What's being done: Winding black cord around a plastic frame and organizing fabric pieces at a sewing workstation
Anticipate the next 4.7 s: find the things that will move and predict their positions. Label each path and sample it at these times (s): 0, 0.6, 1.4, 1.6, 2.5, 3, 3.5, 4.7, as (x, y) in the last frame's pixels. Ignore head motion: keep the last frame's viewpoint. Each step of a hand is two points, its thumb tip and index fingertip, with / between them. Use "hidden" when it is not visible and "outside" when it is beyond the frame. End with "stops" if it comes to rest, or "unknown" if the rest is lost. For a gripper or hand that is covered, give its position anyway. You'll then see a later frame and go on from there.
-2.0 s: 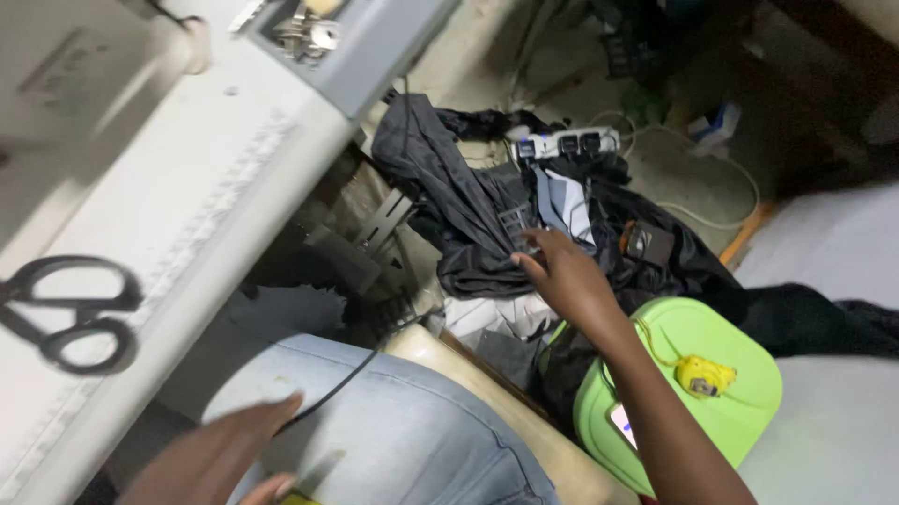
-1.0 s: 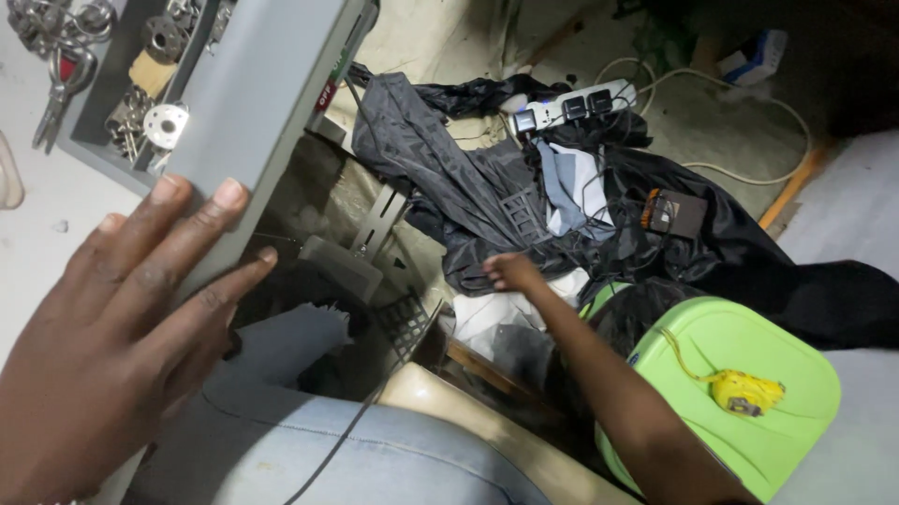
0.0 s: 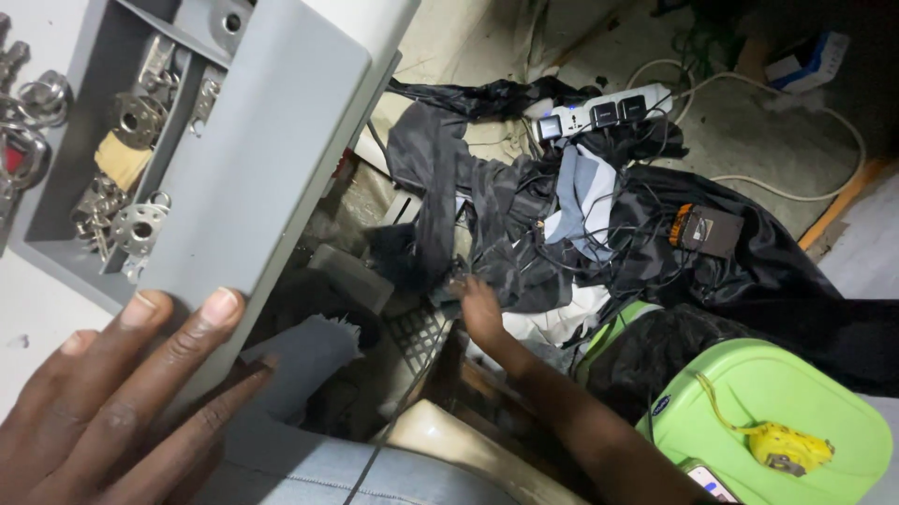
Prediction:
empty grey plastic grid frame: (458, 269) (597, 176) (545, 245) (539, 125) (488, 32) stops
dark grey fabric piece: (457, 210) (558, 141) (493, 219) (461, 191) stops
left hand: (205, 419)/(268, 365) (233, 424)/(272, 369) (229, 446)/(261, 378) (238, 441)/(262, 381) (230, 388)/(245, 337) (255, 376)/(247, 350) unknown
right hand: (463, 303)/(451, 280) (579, 210)/(583, 196) (538, 260)/(544, 282) (545, 148)/(551, 157) (457, 285)/(464, 278) (552, 220)/(550, 222) (529, 216)/(546, 217) outside

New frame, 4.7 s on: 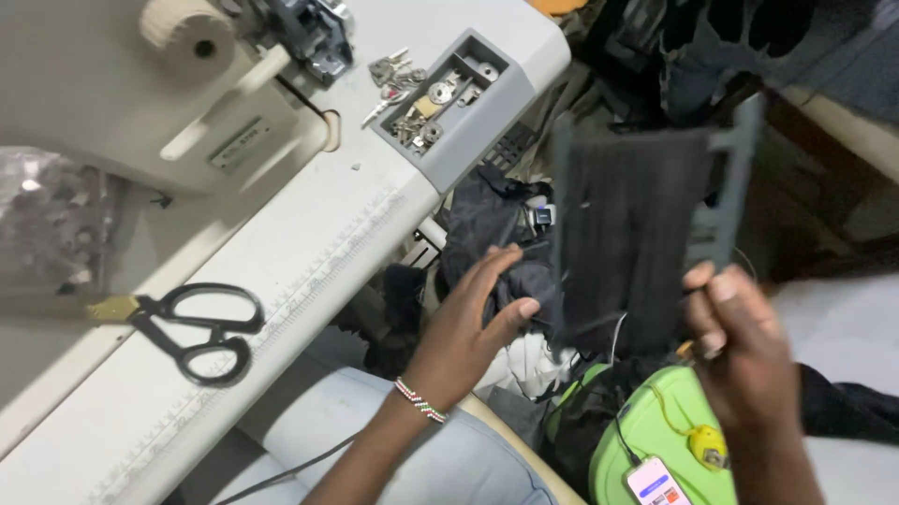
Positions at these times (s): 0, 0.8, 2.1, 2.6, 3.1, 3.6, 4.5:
plastic frame wound with black cord: (639, 238) (492, 297) (371, 408) (378, 406) (425, 367) (416, 384) (404, 390)
left hand: (526, 303)/(524, 256) (469, 381)/(463, 335) (346, 479)/(338, 489) (358, 476)/(356, 457) (399, 472)/(385, 460) (368, 493)/(375, 482) (372, 497)/(358, 494)
right hand: (715, 283)/(687, 281) (549, 325)/(546, 327) (413, 486)/(412, 497) (424, 449)/(433, 473) (462, 422)/(443, 420) (452, 443)/(428, 431) (440, 460)/(437, 471)

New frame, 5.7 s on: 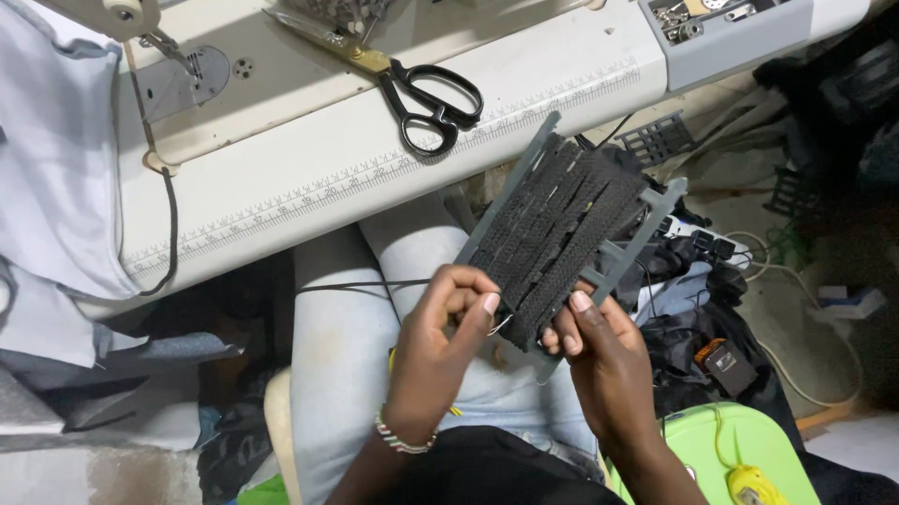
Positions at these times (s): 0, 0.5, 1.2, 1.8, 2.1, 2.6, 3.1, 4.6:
plastic frame wound with black cord: (559, 241) (553, 250) (548, 277) (526, 339) (517, 334) (525, 310) (523, 319) (500, 335)
left hand: (489, 298)/(489, 297) (461, 306)/(425, 256) (525, 313)/(528, 300) (506, 288)/(506, 271) (503, 299)/(501, 271) (520, 367)/(513, 340) (310, 292)/(335, 289) (477, 316)/(474, 297)
right hand: (575, 299)/(556, 294) (583, 298)/(581, 302) (554, 321)/(569, 326) (562, 380)/(556, 316) (581, 313)/(541, 301) (598, 274)/(563, 289) (602, 278)/(569, 275) (558, 312)/(534, 295)

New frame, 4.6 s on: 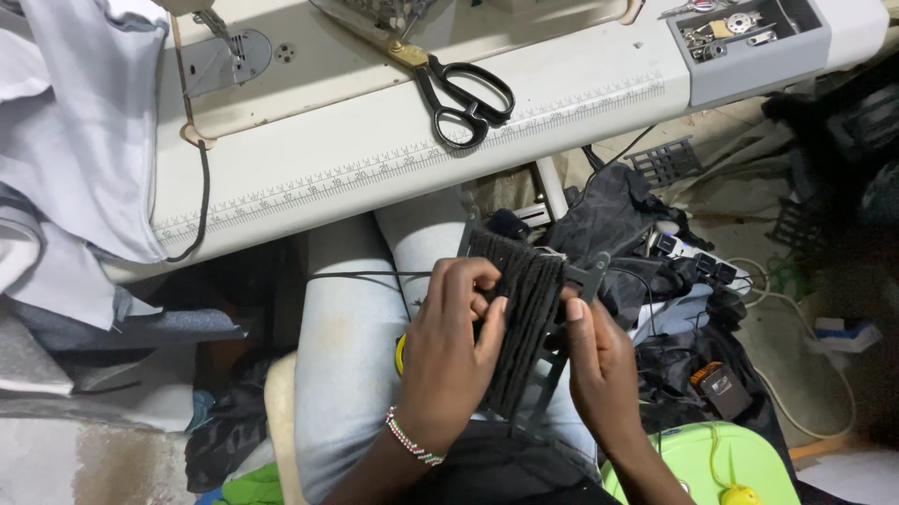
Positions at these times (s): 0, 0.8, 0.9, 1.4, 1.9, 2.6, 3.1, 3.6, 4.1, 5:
plastic frame wound with black cord: (520, 325) (521, 319) (521, 318) (522, 321) (521, 333) (509, 319) (629, 254) (702, 185) (762, 175) (571, 224)
left hand: (500, 304)/(499, 285) (489, 308)/(487, 298) (486, 310)/(489, 296) (502, 300)/(508, 290) (504, 266)/(509, 266) (527, 223)/(543, 206) (225, 196)/(238, 155) (99, 338)/(97, 311) (124, 456)/(192, 463) (534, 305)/(529, 282)
right hand: (576, 308)/(552, 291) (578, 307)/(551, 288) (574, 310)/(549, 291) (574, 321)/(555, 298) (567, 327)/(547, 299) (544, 346)/(530, 318) (726, 258)/(694, 235) (782, 245)/(765, 216) (859, 260)/(862, 232) (682, 265)/(663, 275)

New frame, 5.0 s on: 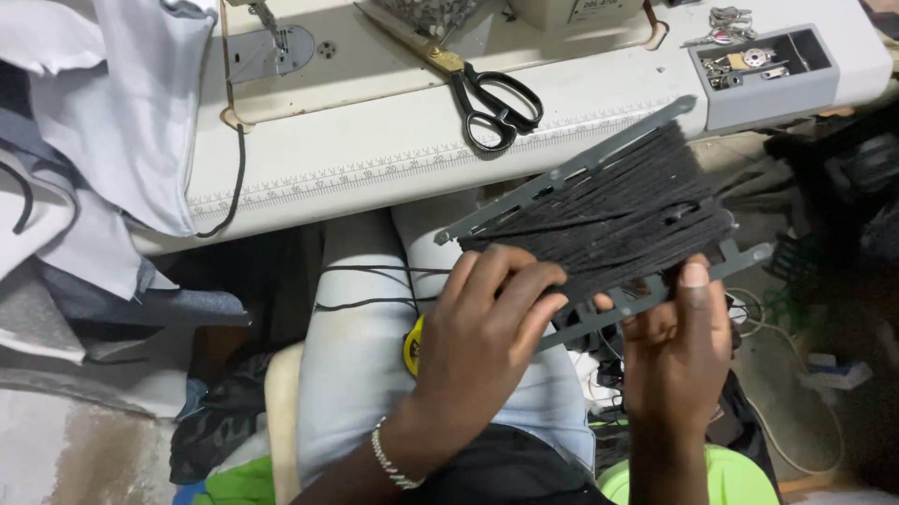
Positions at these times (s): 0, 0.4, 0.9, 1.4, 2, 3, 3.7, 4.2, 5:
plastic frame wound with black cord: (597, 224) (578, 237) (560, 238) (550, 243) (549, 252) (536, 297) (472, 360) stops
left hand: (559, 297)/(557, 273) (519, 297)/(516, 287) (512, 281)/(518, 270) (487, 290)/(495, 277) (498, 300)/(496, 294) (371, 302)/(386, 277) (465, 295)/(477, 300) (489, 301)/(512, 304) (466, 296)/(482, 299)
right hand: (699, 271)/(679, 280) (654, 281)/(641, 277) (635, 286)/(617, 278) (627, 280)/(615, 267) (608, 290)/(599, 285) (618, 278)/(597, 273) (525, 303)/(517, 317) (531, 293)/(517, 309) (527, 298)/(510, 301)

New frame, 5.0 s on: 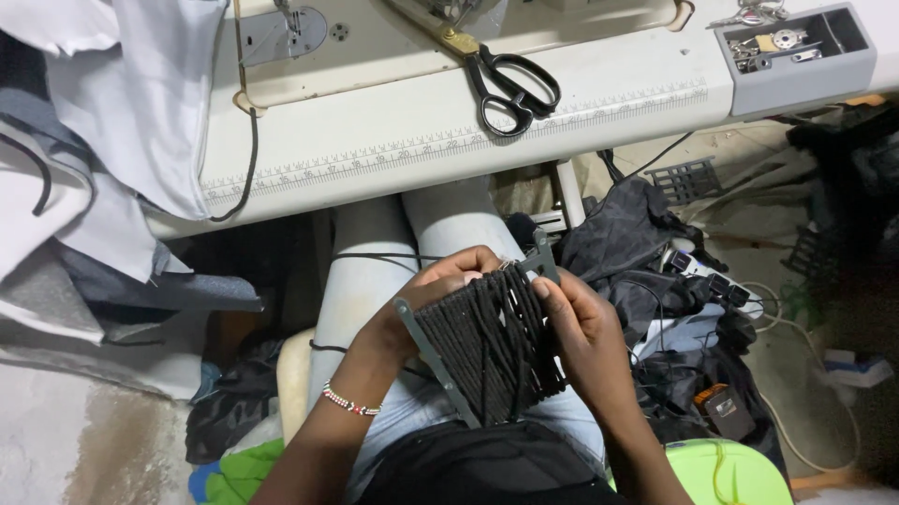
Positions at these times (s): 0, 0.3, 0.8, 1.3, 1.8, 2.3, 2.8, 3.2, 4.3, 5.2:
plastic frame wound with black cord: (482, 345) (478, 344) (480, 346) (475, 345) (480, 343) (481, 345) (476, 348) (484, 346) (489, 351) (494, 383)
left hand: (482, 284)/(497, 287) (487, 284)/(504, 285) (484, 291)/(491, 277) (496, 301)/(503, 276) (508, 296)/(509, 272) (505, 301)/(511, 274) (497, 304)/(504, 271) (497, 287)/(510, 266) (483, 289)/(501, 302) (516, 322)/(532, 313)
right hand: (542, 287)/(525, 291) (535, 282)/(516, 283) (537, 286)/(520, 283) (534, 286)/(517, 287) (541, 282)/(521, 290) (550, 286)/(529, 290) (538, 288)/(517, 287) (547, 289)/(528, 305) (547, 304)/(546, 331) (570, 322)/(550, 339)

